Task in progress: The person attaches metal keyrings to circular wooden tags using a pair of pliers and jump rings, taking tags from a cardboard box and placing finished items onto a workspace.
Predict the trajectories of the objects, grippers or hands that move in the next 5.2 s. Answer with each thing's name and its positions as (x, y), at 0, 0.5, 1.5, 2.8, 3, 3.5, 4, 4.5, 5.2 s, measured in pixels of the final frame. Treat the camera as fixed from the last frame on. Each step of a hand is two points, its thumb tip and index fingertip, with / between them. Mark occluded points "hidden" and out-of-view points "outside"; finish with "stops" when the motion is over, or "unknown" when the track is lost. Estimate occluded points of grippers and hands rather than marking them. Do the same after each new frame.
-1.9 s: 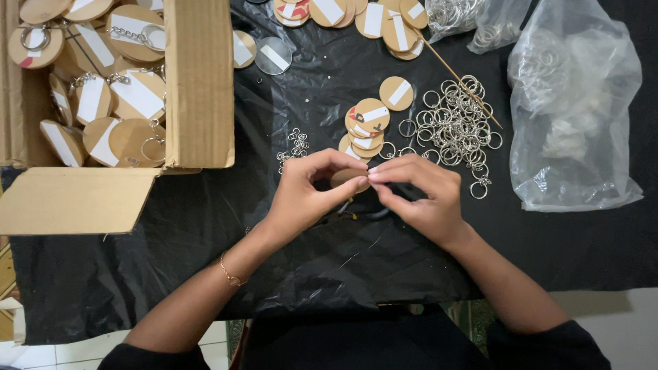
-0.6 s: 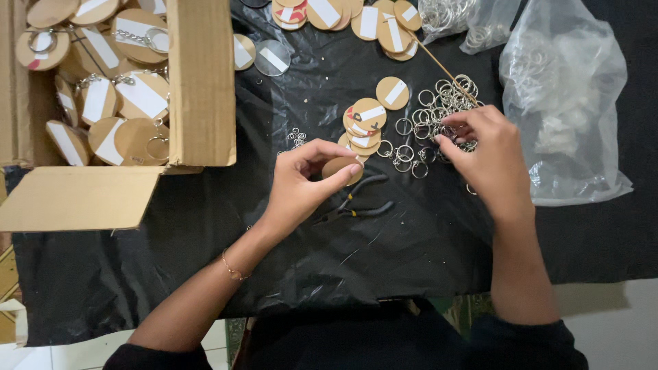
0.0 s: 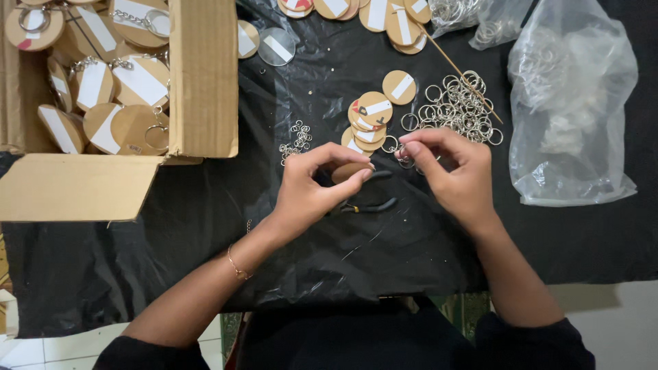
metal keyring with chain: (406, 155) (395, 169) (390, 173) (387, 175) (387, 176) (380, 174) (378, 171) stops
right hand: (404, 143)/(401, 136) (407, 155)/(400, 152) (396, 162)/(390, 159) (396, 165)/(391, 160) (394, 164)/(388, 162) (385, 174)/(380, 176) (385, 176)/(380, 177) (389, 165)/(383, 169) (388, 170)/(383, 170)

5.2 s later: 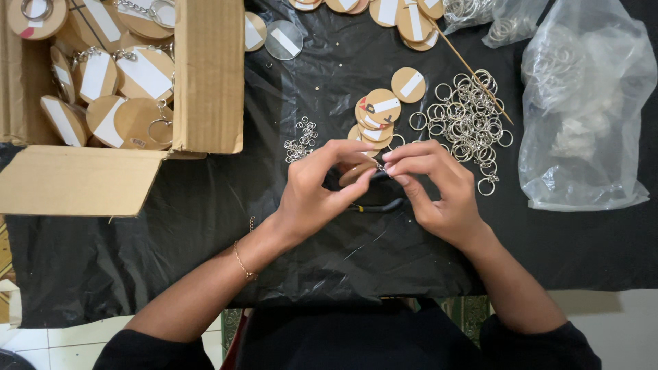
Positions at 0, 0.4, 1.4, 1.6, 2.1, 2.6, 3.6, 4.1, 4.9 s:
round brown tag: (358, 174) (356, 174) (359, 178) (360, 178) (360, 177) (360, 176) (330, 141) (325, 143) (331, 151)
pliers with black and yellow handles: (357, 206) (357, 206) (357, 206) (357, 206) (357, 206) (357, 206) (361, 203) (382, 156) (377, 150)
metal keyring with chain: (387, 169) (392, 171) (397, 172) (398, 171) (398, 171) (395, 172) (302, 158) stops
left hand: (375, 171)/(376, 147) (372, 170)/(372, 145) (375, 175)/(377, 153) (373, 175)/(376, 151) (374, 175)/(377, 150) (373, 176)/(376, 147) (348, 141)/(329, 106) (343, 139)/(320, 109) (353, 149)/(331, 117)
right hand: (396, 171)/(391, 171) (394, 165)/(391, 167) (407, 162)/(399, 162) (408, 162)/(402, 160) (408, 161)/(402, 161) (402, 165)/(396, 164) (372, 208)/(388, 204) (397, 175)/(397, 172) (379, 169)/(390, 163)

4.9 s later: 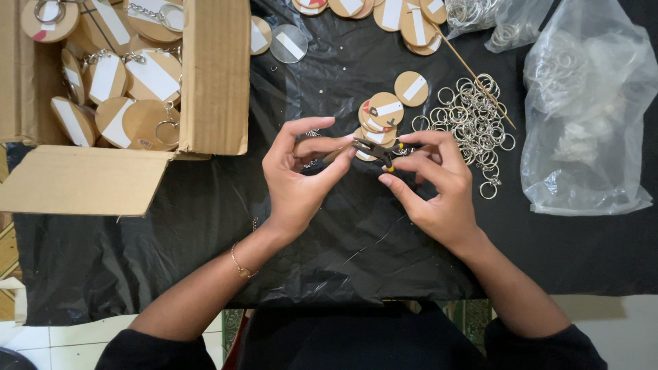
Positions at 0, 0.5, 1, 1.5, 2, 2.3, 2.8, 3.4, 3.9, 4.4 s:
round brown tag: (335, 153) (349, 148) (342, 159) (338, 159) (339, 163) (339, 164) (345, 157) (342, 156) (342, 156) hidden
pliers with black and yellow handles: (380, 152) (382, 153) (383, 160) (382, 162) (385, 165) (385, 166) (388, 161) (378, 169) (395, 162) (395, 165)
left hand: (357, 152)/(336, 120) (372, 164)/(355, 121) (371, 162)/(364, 148) (369, 162)/(362, 152) (371, 167)/(362, 157) (371, 167)/(362, 159) (367, 160)/(363, 148) (359, 152)/(358, 150) (361, 153)/(357, 149) (345, 119)/(341, 110)
right hand: (382, 171)/(394, 165) (387, 169)/(397, 163) (389, 170)/(398, 167) (387, 173)/(394, 168) (391, 171)/(398, 168) (389, 172)/(396, 167) (394, 170)/(403, 165) (385, 179)/(393, 177) (391, 170)/(411, 174) (391, 177)/(410, 181)

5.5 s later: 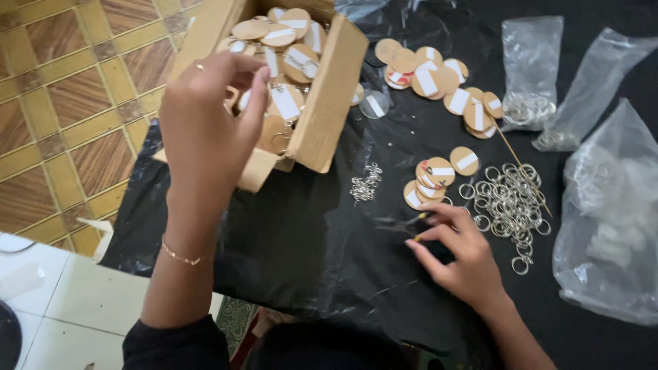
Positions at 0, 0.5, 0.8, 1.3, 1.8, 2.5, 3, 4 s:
pliers with black and yellow handles: (405, 226) (392, 239) (392, 239) (392, 239) (391, 239) (396, 239) (401, 241) (401, 241)
small metal jump ring: hidden hidden hidden hidden hidden (413, 174) (452, 216) (464, 208)
left hand: (262, 71)/(263, 74) (390, 178)/(398, 180) (381, 174)/(393, 165) (390, 171)/(401, 154) (391, 168)/(401, 156) (411, 177)/(414, 146) (453, 216)/(463, 191) (456, 185)/(457, 159)
right hand: (412, 243)/(421, 241) (407, 250)/(419, 247) (410, 248)/(420, 246) (411, 248)/(422, 245) (410, 248)/(421, 246) (416, 235)/(420, 230) (449, 221)/(454, 222) (466, 212)/(470, 204)

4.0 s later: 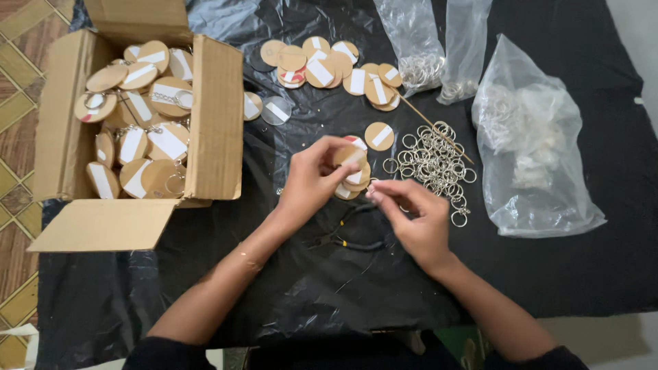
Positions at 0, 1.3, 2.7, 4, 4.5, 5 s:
round brown tag with white label and printed marks: (350, 159) (350, 206) (349, 209) (344, 207) (343, 204) (338, 198)
small metal jump ring: (370, 189) (365, 192) (361, 197) (361, 201) (359, 197) (352, 192)
left hand: (362, 167)/(354, 143) (355, 199)/(358, 195) (357, 204)/(357, 198) (359, 204)/(360, 196) (357, 200)/(359, 189) (351, 197)/(351, 186)
right hand: (374, 192)/(372, 184) (367, 195)/(370, 190) (367, 199)/(365, 197) (363, 204)/(364, 204) (437, 149)/(438, 140) (437, 138)/(436, 136)

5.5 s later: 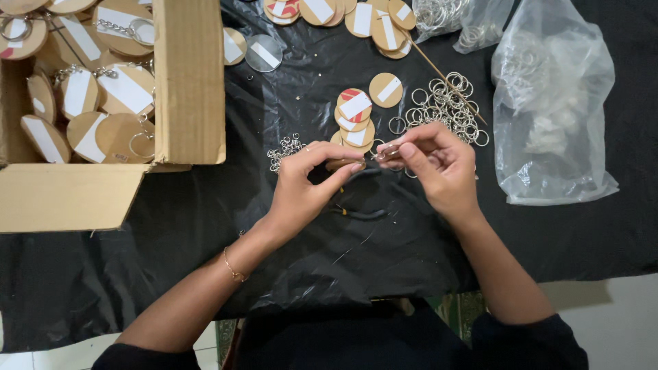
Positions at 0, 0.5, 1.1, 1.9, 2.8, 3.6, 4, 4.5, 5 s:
round brown tag with white label and printed marks: (345, 164) (348, 167) (346, 166) (309, 136) (307, 139) (307, 143) stops
pliers with black and yellow handles: (336, 207) (336, 207) (336, 207) (334, 205) (355, 142) (357, 144) stops
metal keyring with chain: (390, 152) (384, 159) (380, 163) (287, 149) (287, 152) stops
small metal jump ring: (365, 160) (367, 164) (366, 165) (328, 128) (325, 129) (328, 131) stops
left hand: (361, 167)/(361, 158) (362, 168)/(363, 157) (361, 168)/(362, 157) (326, 132)/(324, 119) (324, 135)/(320, 120) (324, 139)/(320, 129) stops
right hand: (405, 145)/(401, 141) (399, 151)/(396, 147) (393, 156)/(389, 153) (354, 219)/(356, 204) (369, 171)/(356, 161) (370, 172)/(360, 164) (370, 168)/(361, 157) (371, 164)/(373, 153) (370, 166)/(369, 156)

